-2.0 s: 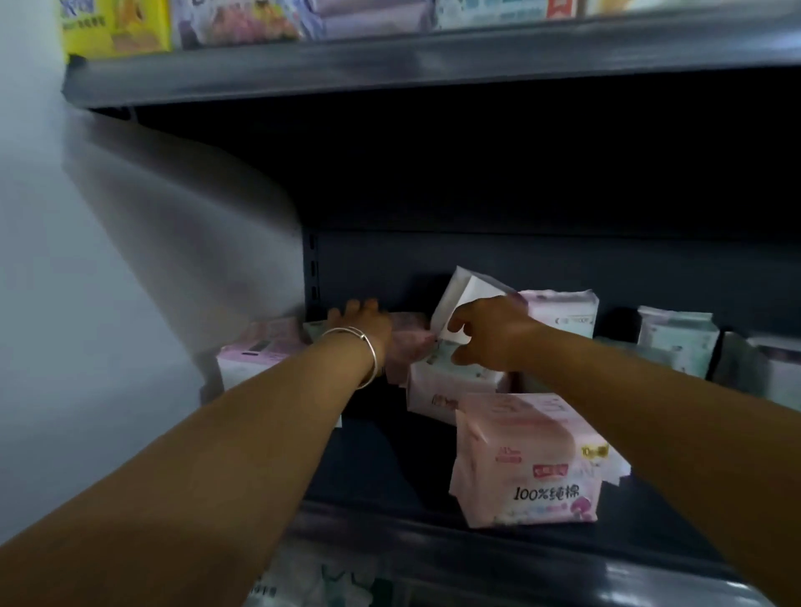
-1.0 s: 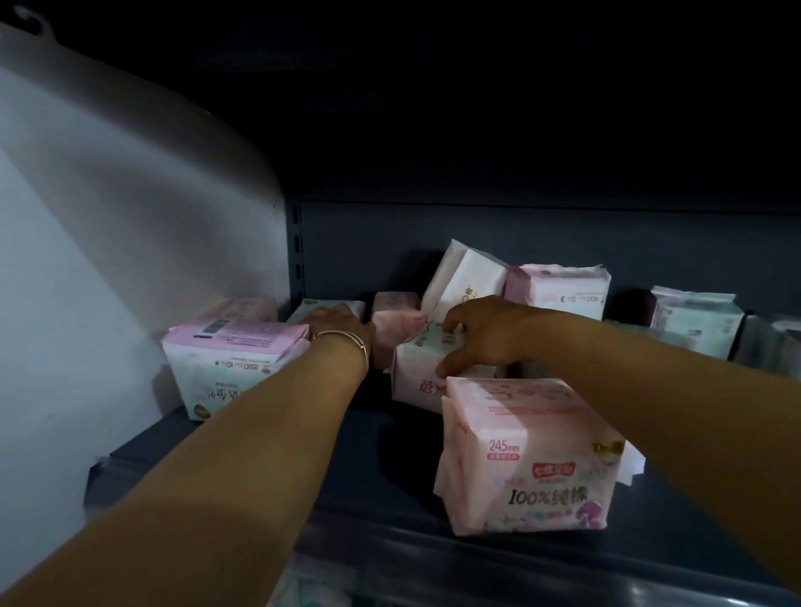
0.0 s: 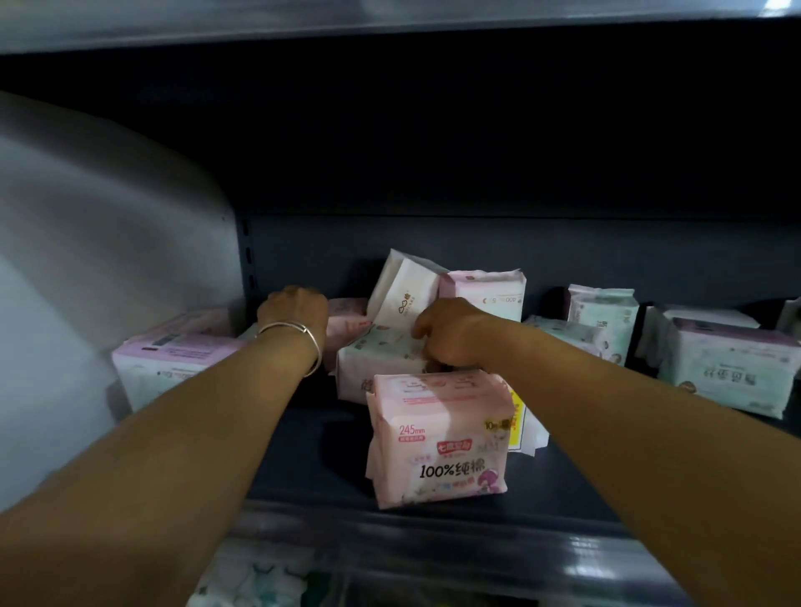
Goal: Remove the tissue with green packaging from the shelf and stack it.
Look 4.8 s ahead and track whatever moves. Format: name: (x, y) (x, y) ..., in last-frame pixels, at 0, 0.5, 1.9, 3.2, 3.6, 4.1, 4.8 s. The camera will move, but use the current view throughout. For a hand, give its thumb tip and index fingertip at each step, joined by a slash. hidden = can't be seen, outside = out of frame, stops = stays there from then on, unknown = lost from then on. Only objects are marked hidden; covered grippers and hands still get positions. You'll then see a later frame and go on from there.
large green tissue pack with pink top: (257, 333) (295, 351) (312, 348) (107, 411) (170, 405) (294, 288) (399, 292)
green tissue pack with lilac-pink top: (169, 368) (169, 368) (169, 368) (221, 391) (261, 420) (304, 418) (304, 418)
large green tissue pack with pink top: (484, 298) (484, 298) (484, 298) (484, 298) (484, 298) (514, 296) (540, 321)
left hand: (320, 326)/(306, 304) (304, 283)/(295, 279) (306, 330)/(333, 293) (55, 435)/(124, 374) (128, 426)/(192, 372) (248, 289)/(293, 258) (380, 283)/(420, 245)
right hand: (426, 343)/(420, 334) (466, 360)/(458, 354) (433, 349)/(433, 342) (253, 387)/(298, 347) (283, 416)/(333, 348) (444, 323)/(423, 288) (562, 322)/(553, 282)

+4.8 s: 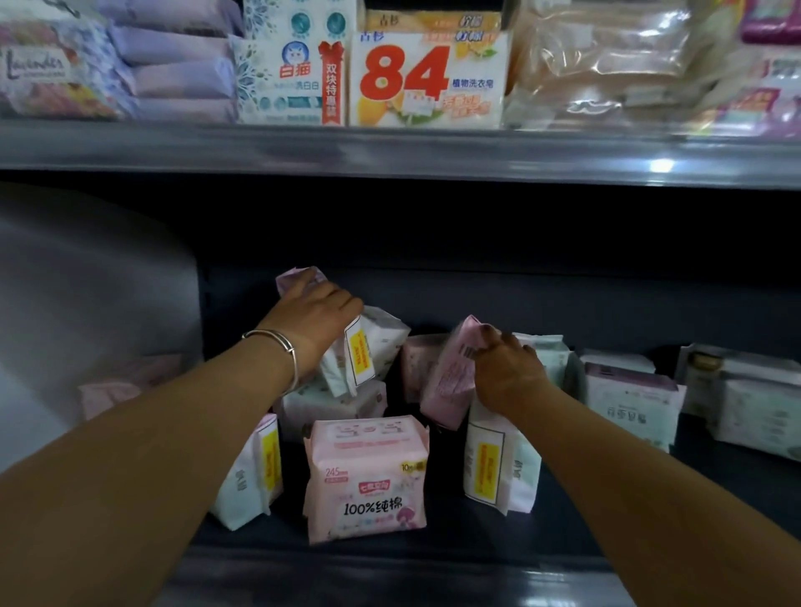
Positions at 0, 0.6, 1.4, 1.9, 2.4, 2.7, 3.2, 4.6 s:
large green tissue pack with pink top: (338, 344) (406, 362) (474, 390) (461, 369) (436, 387) (440, 400) (373, 564) outside
pink 100% cotton pack: (367, 478) (367, 478) (367, 478) (386, 478) (363, 482) (368, 470) outside outside
large green tissue pack with pink top: (456, 373) (457, 404) stops
left hand: (321, 337)/(358, 303) (384, 353)/(415, 319) (448, 404)/(438, 303) (440, 466)/(393, 400) (403, 463)/(377, 402) (428, 441)/(370, 395) outside/(270, 510) outside
right hand: (481, 370)/(477, 334) (478, 403)/(470, 367) (473, 408)/(496, 377) (485, 390)/(510, 366) (458, 407)/(485, 383) (456, 416)/(486, 387) (401, 578)/(447, 509) outside

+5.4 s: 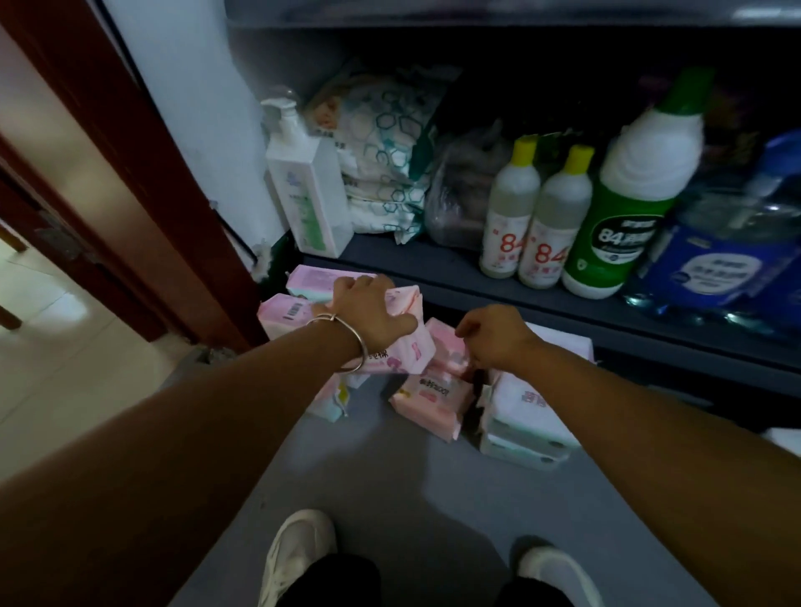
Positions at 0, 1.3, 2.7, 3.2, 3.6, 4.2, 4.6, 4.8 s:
pink 100% cotton pack: (392, 333) (451, 342) stops
left hand: (414, 316)/(394, 282) (487, 262)/(484, 218) outside outside outside outside outside outside
right hand: (481, 337)/(460, 332) (561, 252)/(547, 228) outside outside outside outside outside outside

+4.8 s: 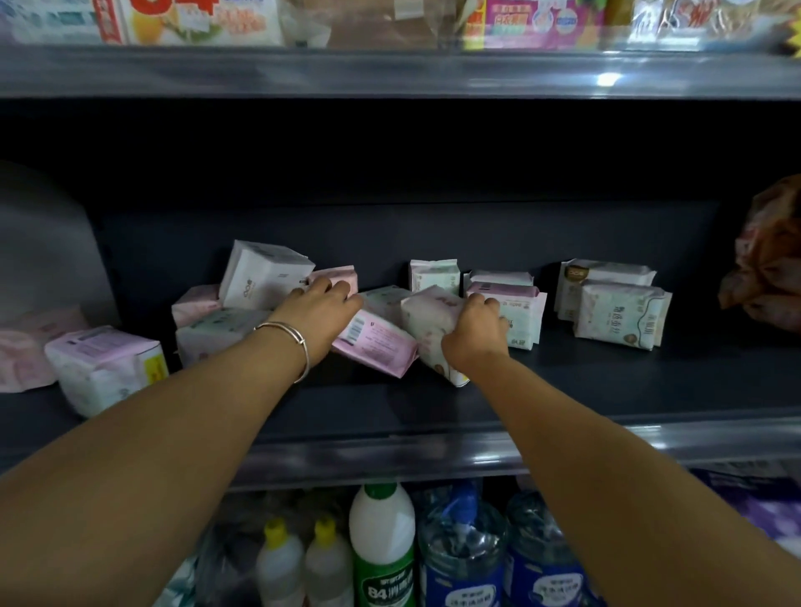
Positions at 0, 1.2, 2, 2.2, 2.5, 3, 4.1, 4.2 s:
large green tissue pack with pink top: (369, 339) (279, 362) outside outside outside outside outside outside
green tissue pack with white top and yellow label: (437, 332) (396, 326) outside outside outside outside outside outside
left hand: (327, 326)/(356, 294) (234, 389)/(243, 317) outside outside outside outside outside outside
right hand: (457, 333)/(474, 301) (412, 332)/(427, 291) outside/(236, 603) outside outside outside outside outside

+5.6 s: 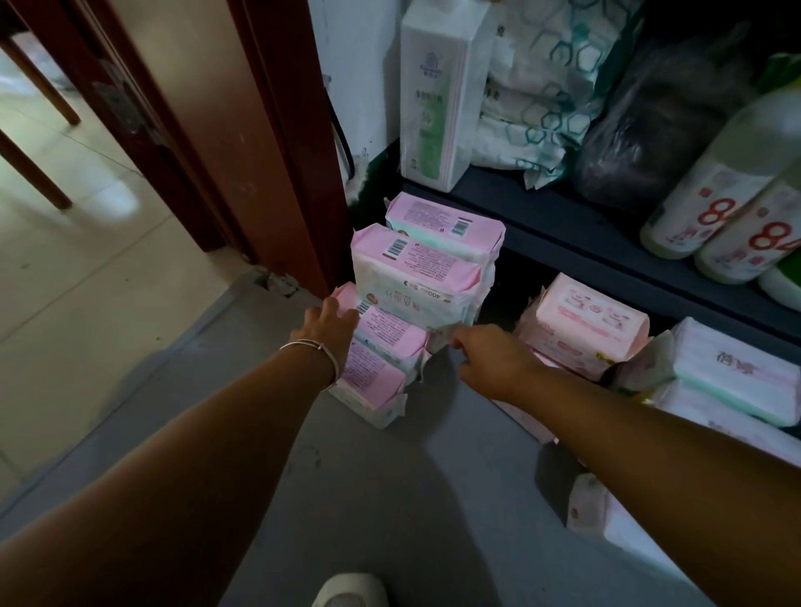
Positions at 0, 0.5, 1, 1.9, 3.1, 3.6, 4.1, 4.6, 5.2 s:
left hand: (345, 361)/(356, 310) (479, 210)/(486, 149) outside outside outside outside unknown
right hand: (463, 361)/(450, 344) (650, 228)/(620, 204) outside outside outside unknown

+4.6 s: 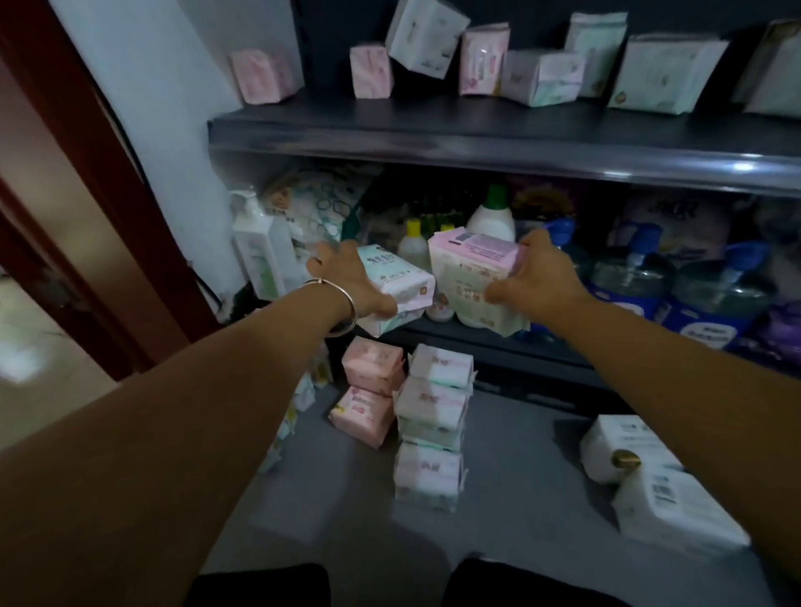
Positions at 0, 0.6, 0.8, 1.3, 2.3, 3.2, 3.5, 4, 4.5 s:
green tissue pack with lilac-pink top: (479, 279) (583, 381) (606, 389) (598, 396) (520, 431) (555, 431) hidden hidden hidden
green tissue pack with pale pink sides: (393, 288) (518, 377) (539, 405) (543, 420) (534, 401) (534, 401) hidden hidden hidden
left hand: (398, 314)/(356, 247) (501, 395)/(484, 320) (537, 414)/(510, 345) (547, 425)/(499, 380) (483, 377)/(483, 374) (532, 260)/(538, 236) (510, 141)/(516, 124) (547, 93)/(549, 60) (588, 90)/(597, 47)
right hand: (487, 298)/(520, 257) (592, 398)/(607, 363) (614, 404)/(632, 370) (603, 417)/(618, 387) (531, 448)/(534, 415) (614, 263)/(589, 236) (609, 142)/(596, 114) (624, 101)/(635, 79) (637, 84)/(675, 30)

